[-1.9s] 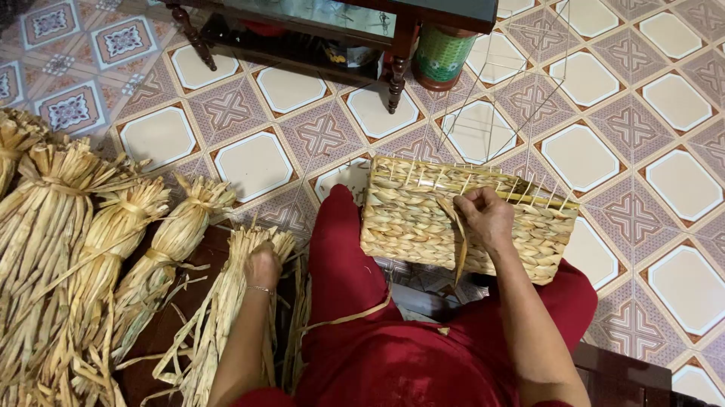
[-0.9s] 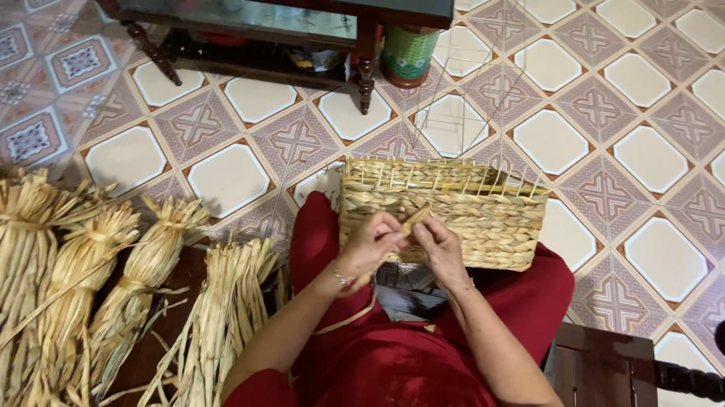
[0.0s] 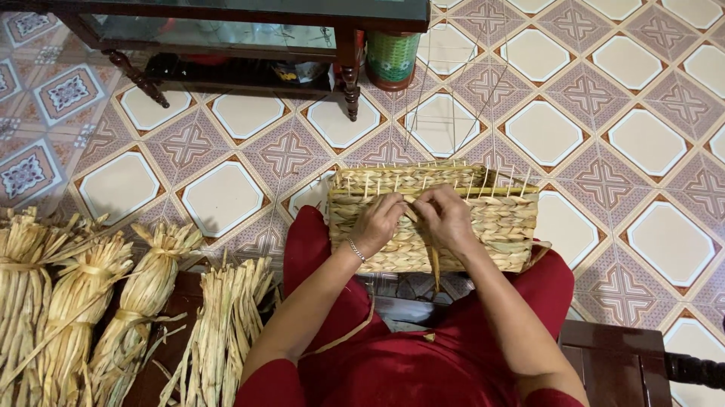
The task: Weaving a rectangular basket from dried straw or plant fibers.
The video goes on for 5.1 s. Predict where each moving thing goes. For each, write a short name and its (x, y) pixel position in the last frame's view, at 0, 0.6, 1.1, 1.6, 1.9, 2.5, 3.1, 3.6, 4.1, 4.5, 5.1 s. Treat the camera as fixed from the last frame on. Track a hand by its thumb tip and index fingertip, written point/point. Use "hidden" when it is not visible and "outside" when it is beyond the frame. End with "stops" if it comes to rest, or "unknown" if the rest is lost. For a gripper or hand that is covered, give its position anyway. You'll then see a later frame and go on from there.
long dried straw strand: (411, 201) (422, 203) (438, 199) (446, 222) (438, 220) (484, 212) (498, 203) (523, 175) (513, 183) (520, 185) (513, 186)
short dried straw strand: (434, 254) (432, 255) (438, 245) (444, 236) (438, 237) (448, 236) (476, 237) (459, 252) (449, 258) (441, 255) (417, 228)
left hand: (400, 208)/(401, 207) (403, 192)/(404, 176) (404, 209)/(424, 192) (423, 205)/(420, 199) (409, 199)/(408, 202) (415, 197)/(414, 198) (417, 201)/(416, 198) (423, 212)/(415, 209) (425, 212)/(414, 212) (423, 217)/(416, 205) (414, 211)/(410, 212)
right hand: (418, 204)/(423, 201) (420, 210)/(433, 208) (442, 210)/(442, 210) (435, 199)/(442, 201) (428, 202)/(442, 202) (531, 234)/(553, 238) (534, 261)/(535, 261) (478, 240)/(488, 237) (487, 260)/(486, 263) (458, 227)/(460, 222) (430, 220)/(425, 206)

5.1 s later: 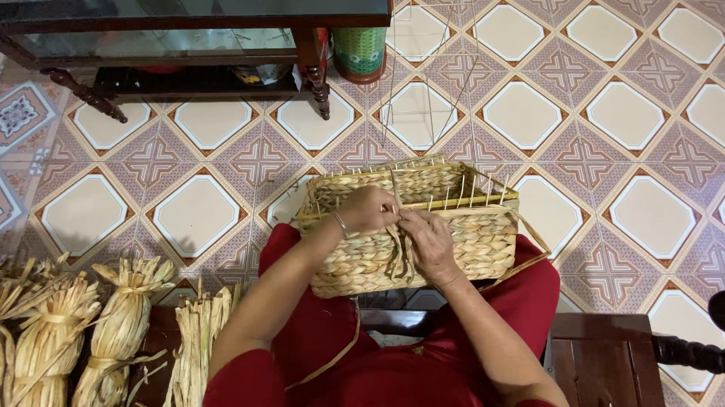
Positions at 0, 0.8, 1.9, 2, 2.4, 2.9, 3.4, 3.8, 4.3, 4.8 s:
long dried straw strand: (487, 210) (494, 228) (494, 228) (494, 228) (494, 228) (528, 248) (527, 246) (522, 252) stops
left hand: (395, 218)/(391, 219) (396, 213)/(402, 216) (405, 208)/(390, 208) (411, 206)/(406, 206) (420, 201)/(424, 200) (421, 220)/(419, 211) (431, 214)/(434, 196) (417, 206)/(425, 195) (402, 213)/(417, 198) (404, 214)/(419, 198)
right hand: (411, 229)/(404, 217) (406, 224)/(411, 215) (402, 228)/(408, 223) (400, 233)/(408, 227) (402, 242)/(405, 242) (447, 241)/(450, 242) (435, 221)/(441, 214) (432, 215)/(436, 209) (437, 208)/(441, 211) (437, 205)/(439, 202)

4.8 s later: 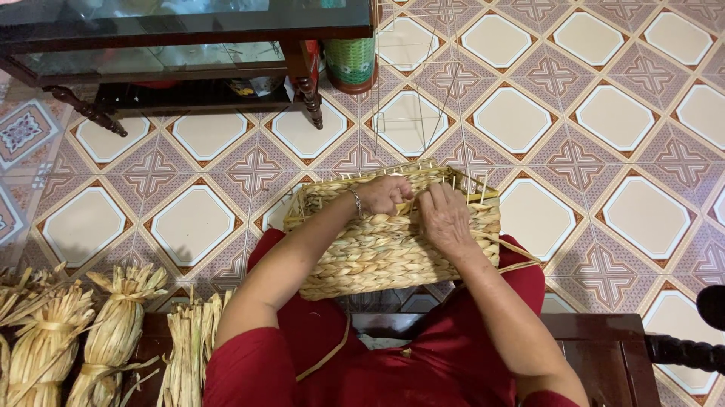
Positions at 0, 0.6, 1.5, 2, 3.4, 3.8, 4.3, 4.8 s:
long dried straw strand: (494, 240) (493, 239) (427, 216) (436, 226) (451, 234) (435, 226) (427, 226) (418, 226)
left hand: (395, 215)/(409, 199) (395, 213)/(406, 193) (395, 218)/(395, 204) (395, 214)/(392, 215) (388, 209)/(408, 201) (397, 205)/(403, 210) (412, 221)/(402, 220) (398, 205)/(397, 210)
right hand: (424, 204)/(425, 201) (415, 194)/(411, 191) (436, 221)/(431, 207) (452, 224)/(464, 218) (498, 237)/(515, 245) (442, 235)/(451, 224) (436, 203)/(442, 201) (423, 215)/(439, 210)

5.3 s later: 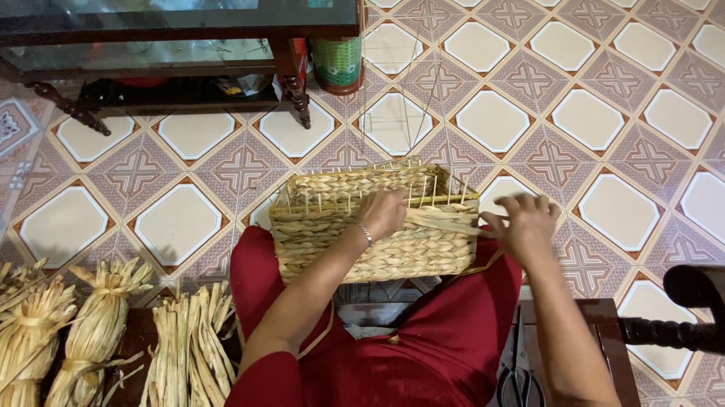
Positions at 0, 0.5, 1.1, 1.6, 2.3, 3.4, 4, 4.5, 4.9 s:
rectangular woven straw basket: (375, 225) (375, 223) (374, 226) (377, 226) (386, 221) (399, 224) (403, 214) (403, 223) (386, 234)
long dried straw strand: (444, 224) (429, 217) (424, 219) (431, 221) (456, 222) stops
long dried straw strand: hidden hidden hidden hidden hidden hidden hidden (202, 341) (270, 303)
left hand: (390, 209)/(397, 205) (397, 217)/(409, 197) (409, 216)/(409, 200) (402, 201)/(403, 202) (224, 291)/(221, 289) (218, 326)/(211, 324) (211, 342)/(200, 319) (200, 325)/(202, 324) (281, 281)/(279, 274)
right hand: (478, 217)/(496, 211) (432, 221)/(437, 218) (424, 204)/(438, 204) (442, 213)/(456, 209) (531, 202)/(549, 202) (486, 214)/(498, 199) (483, 208)/(500, 189) (480, 215)/(496, 194) (452, 222)/(458, 210)

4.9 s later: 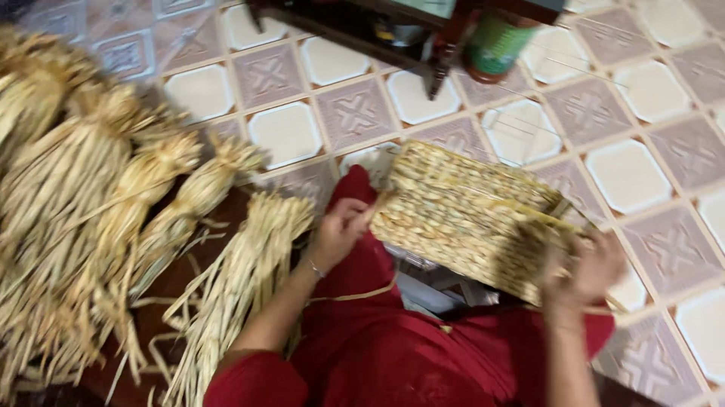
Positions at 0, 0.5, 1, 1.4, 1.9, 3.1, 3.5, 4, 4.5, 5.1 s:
rectangular woven straw basket: (478, 224) (485, 217) (476, 210) (487, 207) (478, 207) stops
long dried straw strand: (346, 232) (525, 262) (648, 318) (524, 222) (514, 219) (540, 220) (531, 232) (592, 251) (545, 234) (555, 226)
left hand: (364, 218)/(364, 211) (505, 268)/(505, 266) (506, 205)/(515, 190) (506, 217)/(504, 214) (509, 213)/(504, 213) (518, 222)/(521, 216) (518, 204)/(517, 208) (523, 202)/(534, 195) (520, 210)/(527, 212) (530, 226)/(533, 215)
right hand: (558, 244)/(572, 236) (535, 265)/(525, 251) outside (541, 218)/(545, 216) (515, 219)/(527, 219) (541, 226)/(563, 225) (539, 234)/(548, 245) (639, 282)/(654, 301) (554, 251)/(560, 243) (573, 232)/(580, 234)

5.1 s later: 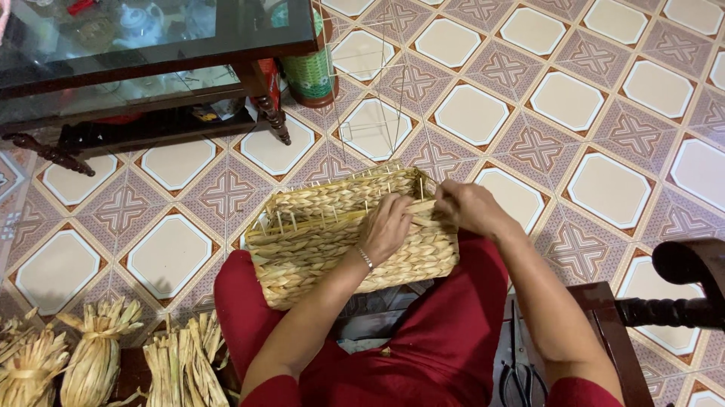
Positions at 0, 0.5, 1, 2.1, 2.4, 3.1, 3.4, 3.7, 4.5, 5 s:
long dried straw strand: (425, 206) (417, 213) (433, 209) (431, 207) (444, 213) (445, 202) (447, 200) (448, 202) (452, 211) (487, 222)
left hand: (411, 216)/(406, 205) (403, 217)/(402, 217) (397, 203)/(408, 194) (418, 209)/(415, 213) (420, 199)/(420, 180) (436, 225)/(441, 209) (439, 210)/(435, 204) (431, 214)/(431, 218) (431, 198)/(436, 196) (434, 202)/(435, 202)
right hand: (437, 205)/(443, 202) (415, 206)/(434, 200) (436, 225)/(448, 215) (437, 208)/(458, 204) (456, 210)/(468, 207) (446, 200)/(448, 197) (451, 200)/(453, 196) (443, 208)/(459, 200) (459, 222)/(475, 216) (529, 234)/(532, 233)

